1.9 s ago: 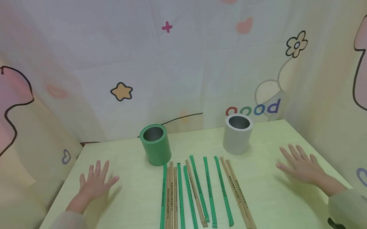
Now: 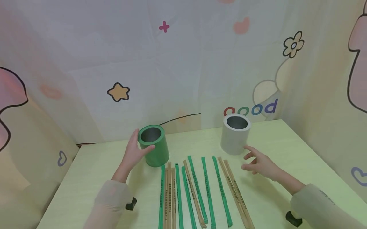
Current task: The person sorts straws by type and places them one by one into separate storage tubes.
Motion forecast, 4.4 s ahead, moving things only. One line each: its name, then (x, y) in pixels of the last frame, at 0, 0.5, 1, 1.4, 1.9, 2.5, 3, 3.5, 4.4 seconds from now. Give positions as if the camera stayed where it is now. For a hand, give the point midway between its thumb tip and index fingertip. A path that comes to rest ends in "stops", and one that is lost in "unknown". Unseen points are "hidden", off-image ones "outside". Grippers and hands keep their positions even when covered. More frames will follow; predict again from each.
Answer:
brown paper-wrapped straw: (239, 193) (239, 193) (239, 193) (239, 193) (239, 193) (239, 194) (241, 194) (241, 194) (236, 170)
right hand: (240, 153) (234, 162) (231, 169) (230, 171) (229, 171) (229, 171) (230, 171) (231, 171) (230, 151)

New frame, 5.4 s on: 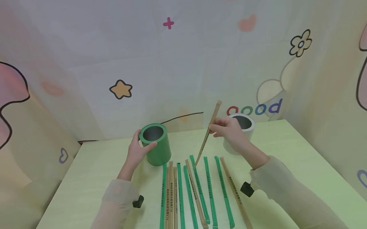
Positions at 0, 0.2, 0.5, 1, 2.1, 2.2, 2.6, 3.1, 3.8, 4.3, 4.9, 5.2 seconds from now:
brown paper-wrapped straw: (208, 133) (201, 129) (193, 122) (184, 104) (167, 124) (166, 125) stops
right hand: (209, 125) (204, 121) (198, 113) (190, 98) (169, 120) (169, 122) (172, 126) (181, 136) (202, 142) (216, 148) (225, 158) (226, 164)

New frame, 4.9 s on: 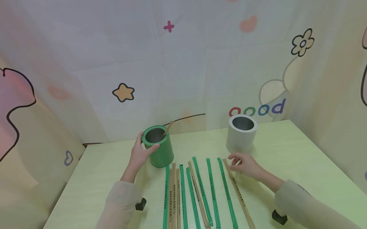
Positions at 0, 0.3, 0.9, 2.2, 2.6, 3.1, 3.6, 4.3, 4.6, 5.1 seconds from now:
brown paper-wrapped straw: (238, 193) (238, 193) (238, 193) (240, 194) (240, 194) (240, 191) (238, 184) (232, 167) (222, 145) (207, 131)
right hand: (228, 159) (229, 165) (228, 169) (230, 173) (230, 172) (231, 169) (231, 164) (226, 148) (219, 136) (206, 124)

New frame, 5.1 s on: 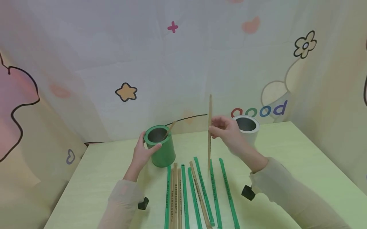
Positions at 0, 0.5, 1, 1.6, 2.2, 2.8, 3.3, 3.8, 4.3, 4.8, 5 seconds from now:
brown paper-wrapped straw: (210, 132) (194, 122) (189, 111) (181, 114) (175, 122) (170, 129) stops
right hand: (209, 125) (198, 115) (192, 107) (187, 108) (182, 116) (179, 124) (181, 133) (194, 137) (208, 140) (206, 153) (204, 158)

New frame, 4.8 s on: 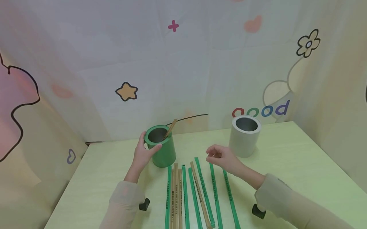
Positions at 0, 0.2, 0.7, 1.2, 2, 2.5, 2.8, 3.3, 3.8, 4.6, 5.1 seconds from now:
brown paper-wrapped straw: (200, 195) (200, 195) (200, 195) (200, 195) (199, 195) (199, 195) (200, 195) (200, 194) (198, 192) (196, 183) (193, 171)
right hand: (206, 154) (204, 159) (200, 169) (197, 173) (194, 172) (194, 172) (194, 171) (195, 170) (195, 166) (194, 158) (191, 146)

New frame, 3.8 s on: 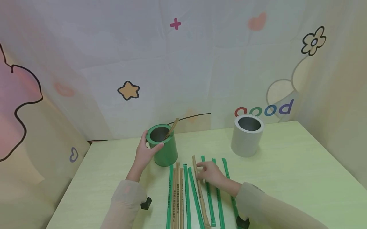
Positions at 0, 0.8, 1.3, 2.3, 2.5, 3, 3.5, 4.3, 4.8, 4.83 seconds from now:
brown paper-wrapped straw: (200, 191) (198, 182) (195, 171) (186, 137) (185, 132) (182, 118) (183, 109) (183, 109) (180, 114) (179, 115)
right hand: (197, 166) (196, 158) (193, 146) (189, 119) (188, 116) (186, 105) (188, 100) (189, 101) (185, 107) (185, 108)

